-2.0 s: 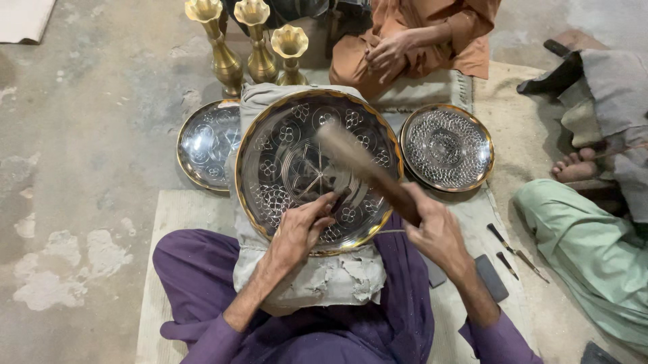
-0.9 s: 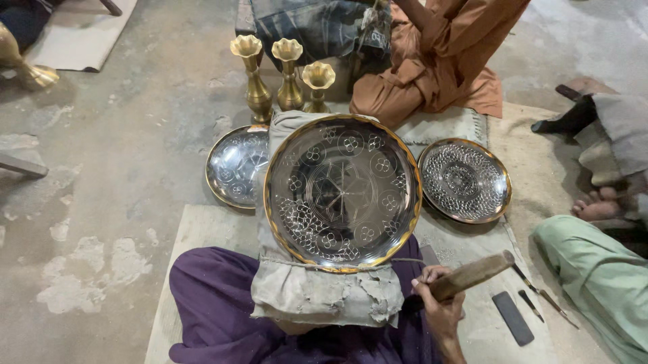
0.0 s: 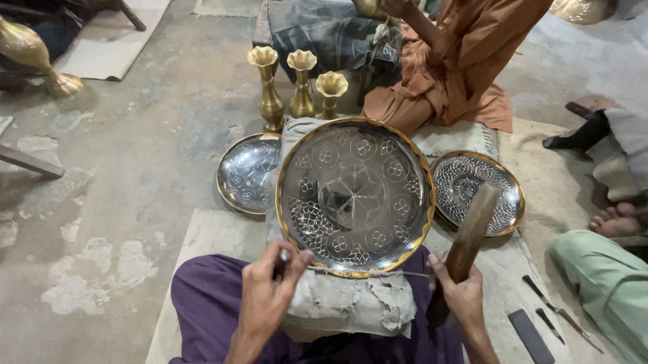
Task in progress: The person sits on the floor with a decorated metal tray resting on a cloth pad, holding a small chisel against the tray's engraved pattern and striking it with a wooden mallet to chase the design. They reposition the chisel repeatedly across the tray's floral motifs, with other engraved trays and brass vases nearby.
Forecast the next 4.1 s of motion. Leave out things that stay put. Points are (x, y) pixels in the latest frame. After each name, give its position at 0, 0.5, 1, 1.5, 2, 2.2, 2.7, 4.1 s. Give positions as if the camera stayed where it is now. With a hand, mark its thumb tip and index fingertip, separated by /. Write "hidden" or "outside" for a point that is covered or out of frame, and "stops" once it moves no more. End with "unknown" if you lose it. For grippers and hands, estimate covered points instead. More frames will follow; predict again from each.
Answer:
wooden mallet stick: (464, 251) (449, 215) (470, 268) (426, 197) (372, 185) (367, 170) (392, 177) (442, 239)
small dark chisel: (280, 266) (305, 203) (339, 201) (340, 209) (336, 211) (338, 210) (350, 209) (367, 212)
left hand: (303, 256)/(297, 261) (320, 210)/(308, 194) (343, 220)/(339, 190) (347, 223)/(341, 194) (344, 225)/(335, 197) (345, 226)/(335, 195) (351, 229)/(348, 199) (357, 233)/(371, 205)
right hand: (433, 260)/(436, 263) (420, 232)/(430, 228) (418, 287)/(426, 286) (446, 242)/(454, 199) (424, 207)/(393, 167) (425, 205)/(393, 158) (427, 215)/(412, 173) (445, 283)/(460, 247)

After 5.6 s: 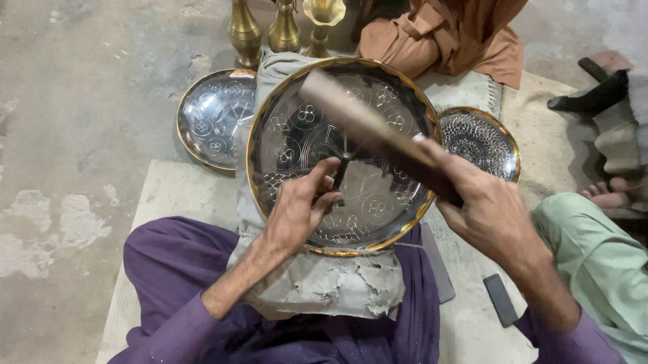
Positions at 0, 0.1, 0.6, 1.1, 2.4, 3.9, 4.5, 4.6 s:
wooden mallet stick: (387, 142) (376, 153) (358, 153) (391, 158) (438, 191) (372, 138) (354, 157) (345, 137)
small dark chisel: (339, 175) (337, 175) (332, 180) (351, 181) (366, 187) (337, 174) (321, 181) (324, 176)
left hand: (338, 196)/(337, 162) (338, 195)/(334, 161) (337, 197)/(326, 159) (343, 202)/(353, 168) (343, 206)/(368, 172) (337, 194)/(333, 160) (328, 194)/(318, 172) (330, 195)/(322, 169)
right hand: (439, 194)/(421, 139) (440, 187)/(413, 132) (434, 183)/(392, 130) (442, 204)/(435, 152) (442, 243)/(464, 208) (425, 181)/(407, 128) (424, 173)/(388, 125) (425, 169)/(394, 118)

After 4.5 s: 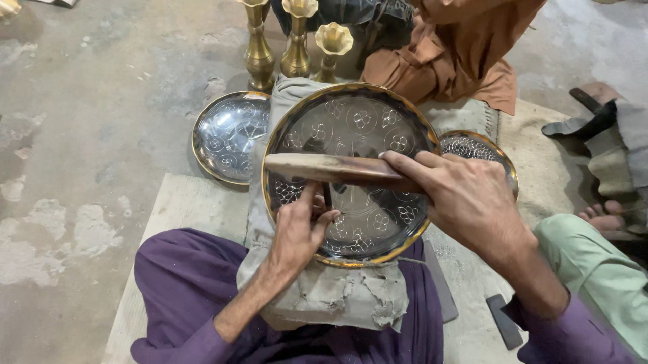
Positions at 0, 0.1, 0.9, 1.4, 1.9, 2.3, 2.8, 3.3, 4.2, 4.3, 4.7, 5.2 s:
wooden mallet stick: (359, 173) (351, 155) (454, 218) (471, 275) (457, 212) (444, 208) (454, 199) (470, 175) (446, 175) (404, 195) (437, 163) (391, 175)
small dark chisel: (327, 196) (329, 192) (370, 211) (374, 235) (354, 191) (367, 202) (367, 202) (363, 200) (362, 199) (361, 200) (349, 194) (347, 193)
left hand: (333, 209)/(325, 187) (335, 210)/(328, 185) (348, 226)/(373, 200) (351, 232)/(378, 222) (343, 211)/(358, 178) (347, 219)/(371, 190) (344, 220)/(372, 190) (340, 220)/(364, 188) (342, 219)/(363, 186) (343, 218)/(364, 185) (340, 215)/(350, 181) (339, 213)/(347, 180)
right hand: (426, 190)/(392, 144) (427, 186)/(398, 138) (437, 254)/(450, 228) (423, 278)/(441, 263) (441, 272)/(475, 238) (434, 265)/(459, 230) (433, 257)/(448, 214) (431, 243)/(449, 204) (439, 241)/(450, 187) (441, 239)/(443, 191) (441, 226)/(450, 173) (446, 213)/(426, 158)

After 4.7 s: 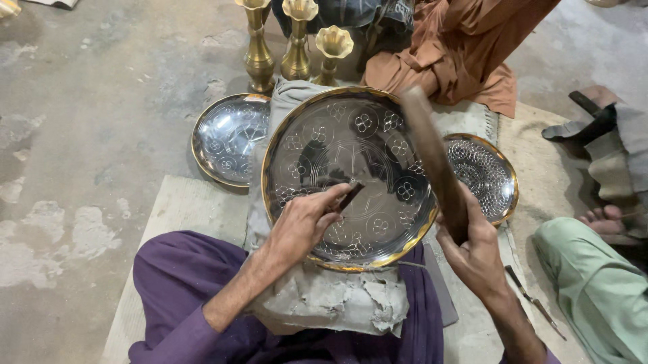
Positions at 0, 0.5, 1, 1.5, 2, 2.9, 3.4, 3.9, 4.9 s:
wooden mallet stick: (437, 167) (390, 179) (379, 179) (358, 176) (342, 145) (424, 216) (452, 288) (430, 220) (387, 161)
small dark chisel: (348, 197) (347, 196) (335, 197) (320, 201) (320, 199) (362, 220) (370, 242) (343, 200) (335, 198)
left hand: (340, 218)/(350, 184) (338, 216)/(346, 183) (334, 217)/(331, 184) (329, 215)/(316, 185) (329, 217)/(314, 186) (341, 234)/(364, 208) (349, 242)/(371, 230) (333, 222)/(343, 189) (325, 223)/(330, 189)
right hand: (441, 230)/(450, 177) (446, 217)/(426, 162) (443, 207)/(408, 152) (415, 190)/(378, 142) (414, 192)/(378, 140) (435, 258)/(445, 230) (420, 296)/(441, 279) (435, 270)/(453, 234) (432, 201)/(424, 151)

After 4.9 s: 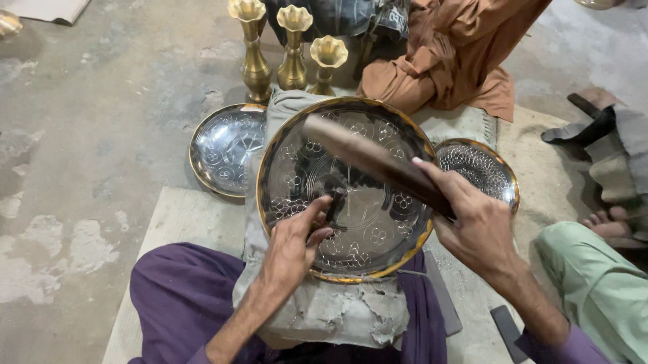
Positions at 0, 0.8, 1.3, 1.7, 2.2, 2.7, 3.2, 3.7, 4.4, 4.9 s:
wooden mallet stick: (385, 169) (392, 182) (343, 161) (390, 193) (417, 202) (414, 219) (461, 280) (426, 271) (400, 197) (393, 204)
small dark chisel: (333, 206) (308, 216) (308, 218) (327, 215) (344, 219) (353, 227) (364, 248) (344, 218) (320, 214) (325, 215)
left hand: (324, 232)/(328, 197) (323, 231)/(307, 209) (323, 233)/(308, 212) (326, 234)/(322, 202) (333, 239)/(343, 208) (333, 248)/(353, 213) (344, 257)/(370, 237) (333, 241)/(344, 209) (321, 236)/(316, 202) (327, 237)/(323, 207)
right hand: (431, 208)/(421, 158) (419, 200)/(387, 161) (415, 199)/(378, 147) (437, 213)/(401, 165) (437, 249)/(443, 199) (438, 260)/(444, 215) (434, 307)/(452, 284) (436, 313)/(445, 277) (443, 225)/(415, 176) (444, 233)/(421, 183)

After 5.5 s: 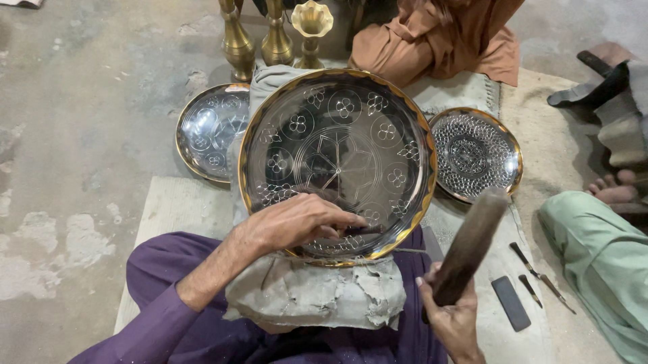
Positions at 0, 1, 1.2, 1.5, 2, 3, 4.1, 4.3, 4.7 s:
wooden mallet stick: (468, 253) (440, 198) (407, 163) (388, 173) (392, 177) (414, 237) (515, 254) (436, 170) (363, 166)
small dark chisel: (362, 230) (317, 196) (313, 196) (311, 202) (323, 201) (356, 218) (304, 200) stops
left hand: (336, 242)/(366, 219) (323, 218)/(313, 187) (321, 218)/(309, 188) (320, 218)/(306, 192) (325, 221)/(318, 190) (328, 239)/(357, 207) (314, 221)/(302, 188) stops
right hand: (423, 282)/(436, 267) (438, 257)/(454, 216) (438, 215)/(439, 162) (414, 191)/(382, 142) (425, 199)/(394, 149) (439, 281)/(447, 241) (393, 275)/(409, 244) (401, 246)/(408, 206) (416, 187)/(377, 137)

